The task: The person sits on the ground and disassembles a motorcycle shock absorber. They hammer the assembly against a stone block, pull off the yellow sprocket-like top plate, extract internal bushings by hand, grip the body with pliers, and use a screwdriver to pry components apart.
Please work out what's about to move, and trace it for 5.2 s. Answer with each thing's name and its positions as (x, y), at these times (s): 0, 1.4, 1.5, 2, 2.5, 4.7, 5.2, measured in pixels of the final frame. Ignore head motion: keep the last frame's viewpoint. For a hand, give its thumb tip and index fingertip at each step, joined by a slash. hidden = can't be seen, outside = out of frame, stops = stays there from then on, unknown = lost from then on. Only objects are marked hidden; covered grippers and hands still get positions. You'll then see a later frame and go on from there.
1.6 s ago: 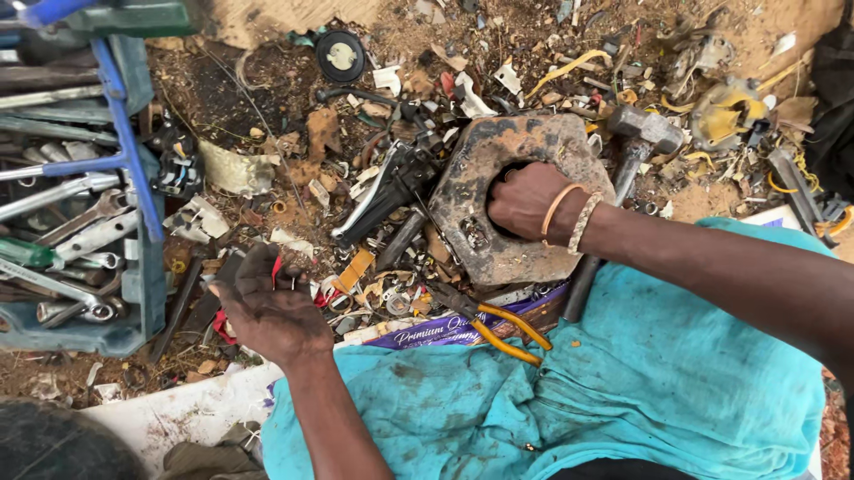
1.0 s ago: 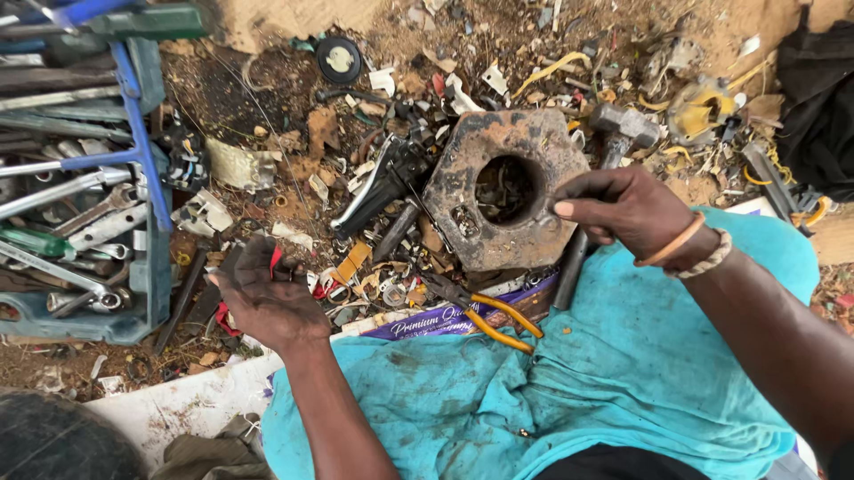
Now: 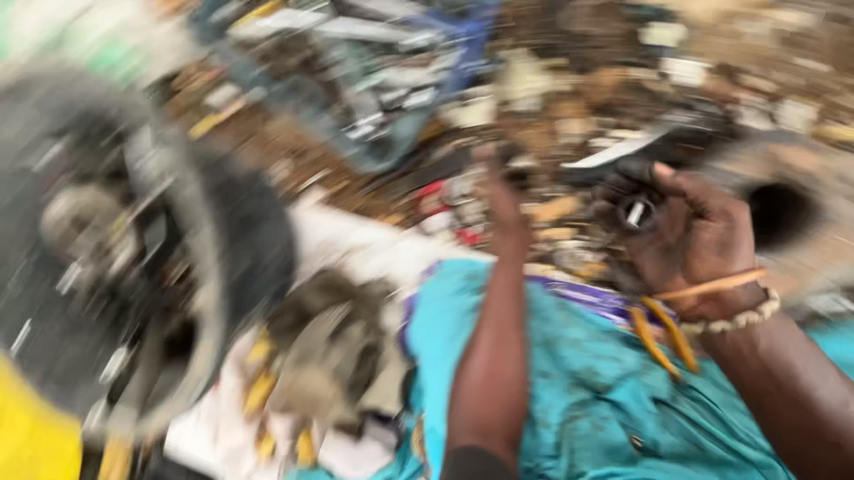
khaki striped cloth: (327, 353) (316, 367) (293, 355) (292, 368) (327, 301) (316, 293) (316, 293)
left hand: (488, 174)/(481, 152) (298, 381)/(279, 388) (298, 379)/(278, 381) (295, 359)/(265, 349) (312, 342)/(317, 324) (535, 143)/(522, 131) (534, 130)/(525, 119)
right hand: (672, 168)/(633, 164) (330, 389)/(315, 337) (291, 381)/(273, 386) (333, 472)/(312, 410) (329, 367)/(307, 323) unknown

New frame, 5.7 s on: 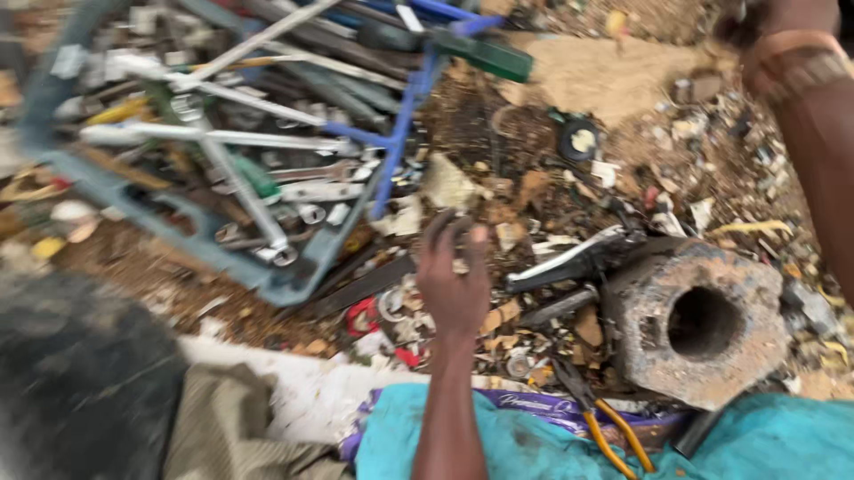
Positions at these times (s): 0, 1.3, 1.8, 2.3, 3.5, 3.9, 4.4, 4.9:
black handlebar grip assembly with silver lever: (580, 261) (591, 249) (671, 329) (697, 349) (749, 368) (769, 381) (718, 335) (725, 348)
left hand: (479, 235)/(468, 221) (547, 243)/(531, 225) (571, 291)/(558, 275) (608, 339)/(586, 313) (664, 339)/(640, 314) (686, 356)/(668, 332) (716, 464)/(731, 409) (657, 337)/(636, 326)

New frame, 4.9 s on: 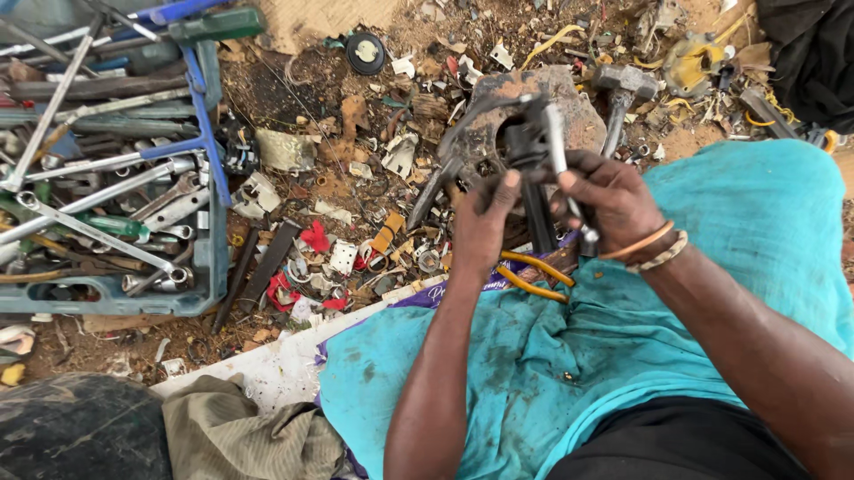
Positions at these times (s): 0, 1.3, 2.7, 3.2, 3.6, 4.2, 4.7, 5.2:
black handlebar grip assembly with silver lever: (531, 153) (344, 155) (357, 153) (363, 155) (356, 154) (391, 156) (455, 171) (459, 169)
yellow-handled pliers: (523, 269) (523, 269) (523, 269) (523, 269) (523, 269) (536, 273) (582, 256) (543, 210)
short silver metal rod: (622, 170) (622, 170) hidden (213, 178) hidden hidden hidden hidden
left hand: (508, 179)/(507, 182) (392, 185)/(348, 172) (401, 186)/(362, 176) (402, 185)/(358, 177) (394, 182)/(333, 170) (422, 197)/(398, 163) (462, 219)/(439, 184) (461, 224)/(438, 183)
right hand: (567, 180)/(552, 164) (571, 237)/(568, 231) (597, 221)/(577, 204) (425, 202)/(411, 155) (575, 236)/(579, 216) (572, 296)/(559, 250) (590, 274)/(579, 271) (546, 215)/(544, 211)

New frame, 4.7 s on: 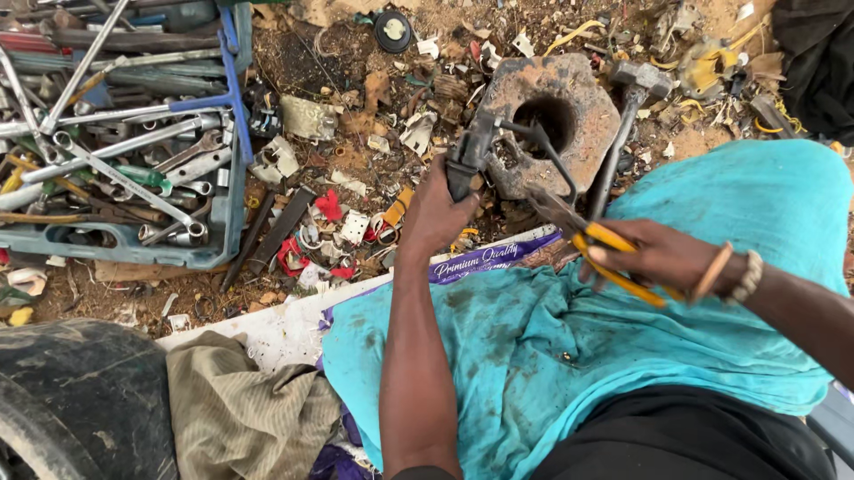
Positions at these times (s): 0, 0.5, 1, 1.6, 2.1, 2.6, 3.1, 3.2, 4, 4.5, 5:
black handlebar grip assembly with silver lever: (471, 151) (475, 150) (476, 153) (479, 145) (473, 145) (482, 157) (482, 165) (479, 166) (470, 169) (467, 175) (470, 163)
yellow-handled pliers: (590, 237) (555, 190) (559, 186) (558, 138) (548, 167) (546, 160) (546, 149) (556, 136) (572, 111) (534, 148) (520, 150)
left hand: (474, 198)/(454, 164) (473, 203)/(452, 163) (475, 204)/(456, 163) (501, 188)/(477, 174) (506, 175)/(480, 151) (526, 186)/(501, 154) (532, 199)/(516, 175) (522, 206)/(510, 182) (502, 211)/(487, 186) (517, 195)/(495, 178) (522, 177)/(505, 164)
right hand: (596, 258)/(584, 258) (556, 199)/(554, 198) (553, 196)/(555, 198) (586, 155)/(593, 128) (551, 186)/(558, 164) (545, 175)/(559, 121) (560, 160)/(571, 124) (578, 134)/(584, 106) (584, 111)/(576, 77) (558, 165)/(554, 124) (538, 166)/(542, 121)

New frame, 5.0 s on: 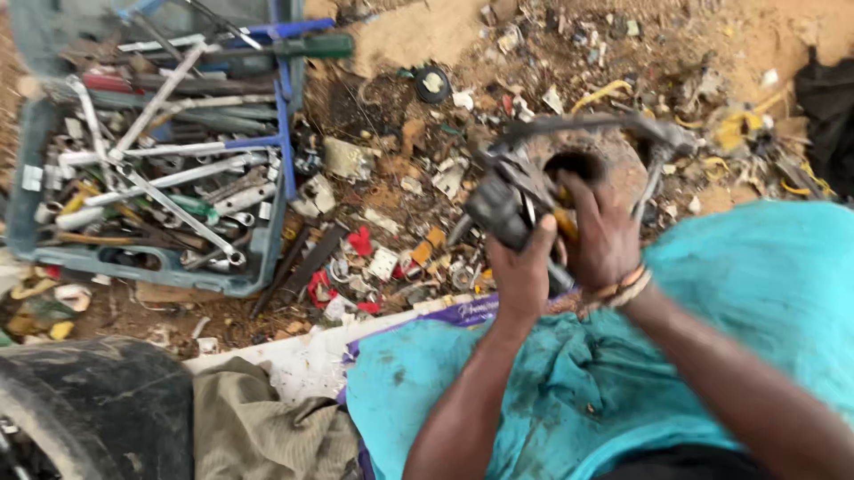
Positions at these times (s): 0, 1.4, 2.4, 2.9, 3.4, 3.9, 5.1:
black handlebar grip assembly with silver lever: (500, 211) (514, 222) (522, 209) (498, 216) (511, 207) (500, 203) (505, 208)
yellow-handled pliers: (550, 203) (572, 215) (614, 210) (627, 275) (688, 178) (610, 183) (590, 237)
left hand: (551, 227)/(534, 213) (558, 241)/(537, 224) (548, 251)/(525, 202) (519, 243)/(494, 197) (529, 242)/(515, 211) (525, 248)/(509, 221) (527, 233)/(522, 240)
right hand: (566, 217)/(572, 175) (583, 231)/(590, 193) (631, 232)/(626, 189) (645, 295)/(609, 271) (641, 250)/(676, 187) (616, 215)/(622, 167) (598, 269)/(599, 235)

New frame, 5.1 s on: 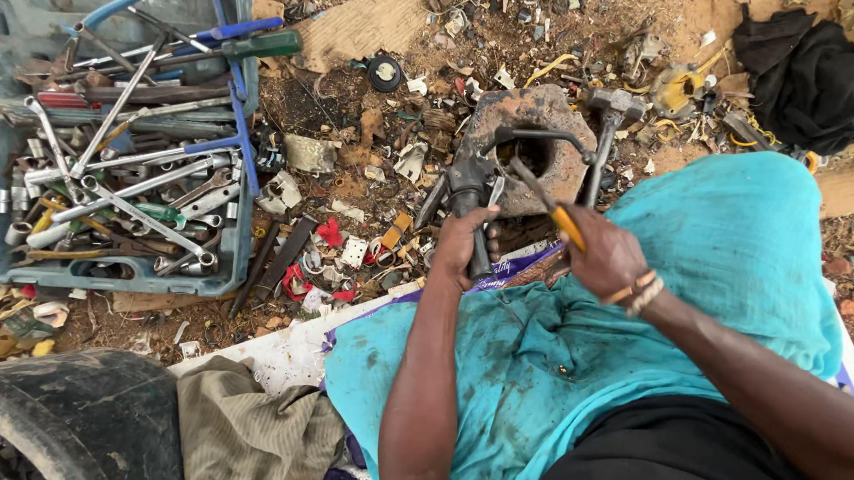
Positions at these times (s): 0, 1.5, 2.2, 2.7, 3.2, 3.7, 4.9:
black handlebar grip assembly with silver lever: (468, 187) (482, 200) (483, 201) (482, 203) (508, 220) (486, 205) (508, 205)
yellow-handled pliers: (554, 207) (563, 190) (536, 193) (538, 190) (610, 173) (540, 194) (591, 132)
left hand: (491, 209)/(489, 216) (528, 230)/(518, 227) (532, 218)/(523, 206) (533, 220)/(524, 211) (534, 259)/(525, 252) (538, 222)/(530, 219) (545, 237)/(529, 236)
right hand: (564, 236)/(562, 203) (589, 210)/(584, 177) (546, 231)/(562, 171) (551, 223)/(561, 180) (640, 164)/(617, 132) (558, 211)/(567, 179) (611, 149)/(597, 118)

